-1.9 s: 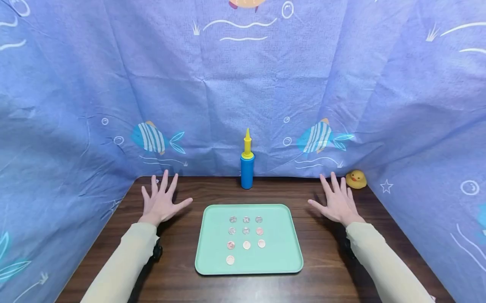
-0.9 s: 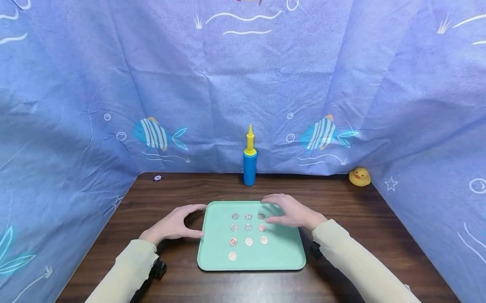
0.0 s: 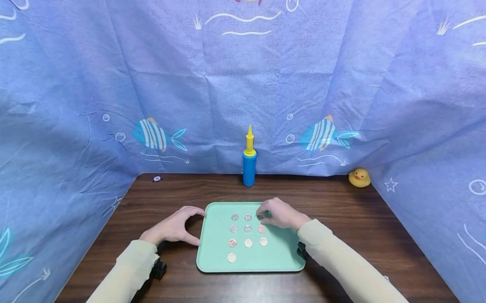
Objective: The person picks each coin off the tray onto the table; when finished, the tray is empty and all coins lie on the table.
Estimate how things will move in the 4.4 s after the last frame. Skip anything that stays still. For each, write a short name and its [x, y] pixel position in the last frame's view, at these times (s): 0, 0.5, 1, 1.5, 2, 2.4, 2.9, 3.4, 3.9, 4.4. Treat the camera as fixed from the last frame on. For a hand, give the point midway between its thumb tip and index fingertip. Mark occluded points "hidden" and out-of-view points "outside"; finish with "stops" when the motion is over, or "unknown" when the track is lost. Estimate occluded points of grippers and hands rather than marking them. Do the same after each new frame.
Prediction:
silver coin: [260, 217] [260, 216] [260, 216] [261, 217] [261, 217] [261, 218] [263, 217] [277, 212] [297, 209] [303, 212]
right hand: [258, 221] [257, 219] [258, 218] [259, 218] [260, 218] [261, 219] [263, 218] [277, 214] [297, 210] [306, 213]

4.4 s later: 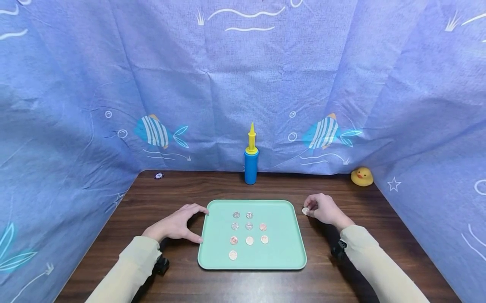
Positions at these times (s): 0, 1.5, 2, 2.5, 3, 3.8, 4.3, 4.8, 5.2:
right hand: [308, 212] [279, 207] [260, 213] [247, 216] [245, 217] [246, 217] [247, 218] stops

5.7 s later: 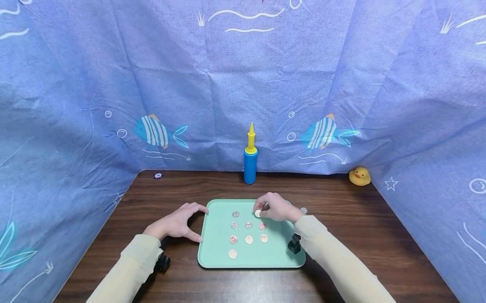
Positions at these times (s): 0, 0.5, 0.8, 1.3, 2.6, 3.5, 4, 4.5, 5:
silver coin: [258, 213] [275, 208] [289, 204] [306, 206] [314, 210] stops
right hand: [257, 215] [274, 209] [288, 206] [306, 208] [315, 213] [313, 213] [313, 213] [293, 207] [261, 207]

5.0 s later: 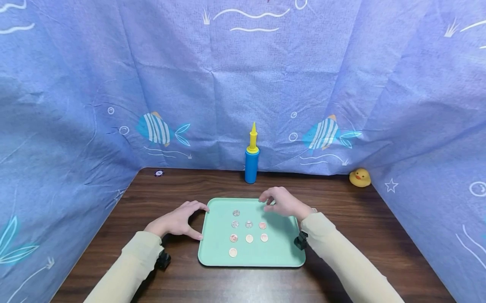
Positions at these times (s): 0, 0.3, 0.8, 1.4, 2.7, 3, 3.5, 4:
silver coin: [236, 213] [236, 213] [237, 213] [236, 213] [235, 215] [236, 216] [245, 215] [262, 211]
right hand: [262, 207] [249, 212] [235, 216] [232, 217] [234, 217] [236, 218] [244, 216] [262, 213]

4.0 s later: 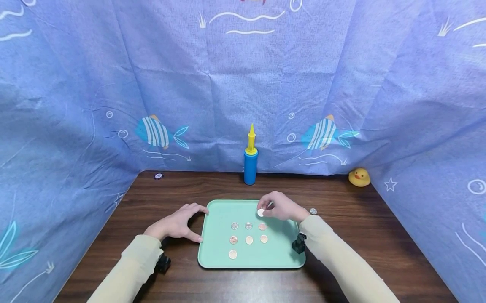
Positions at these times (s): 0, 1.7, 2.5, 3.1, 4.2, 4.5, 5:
silver coin: [261, 212] [319, 208] [324, 210] stops
right hand: [261, 214] [319, 209] [324, 213] [324, 214] [295, 210] [278, 216] [262, 228]

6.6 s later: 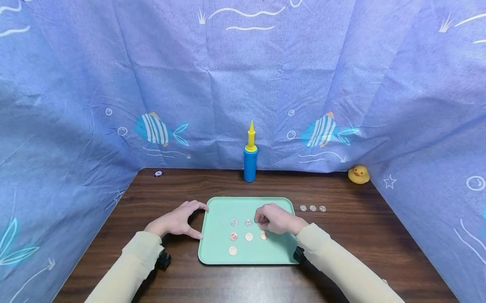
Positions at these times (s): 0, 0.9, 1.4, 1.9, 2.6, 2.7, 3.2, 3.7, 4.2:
copper coin: [261, 225] [268, 222] [280, 216] [295, 214] [307, 218] stops
right hand: [260, 226] [268, 224] [280, 218] [295, 216] [307, 220] stops

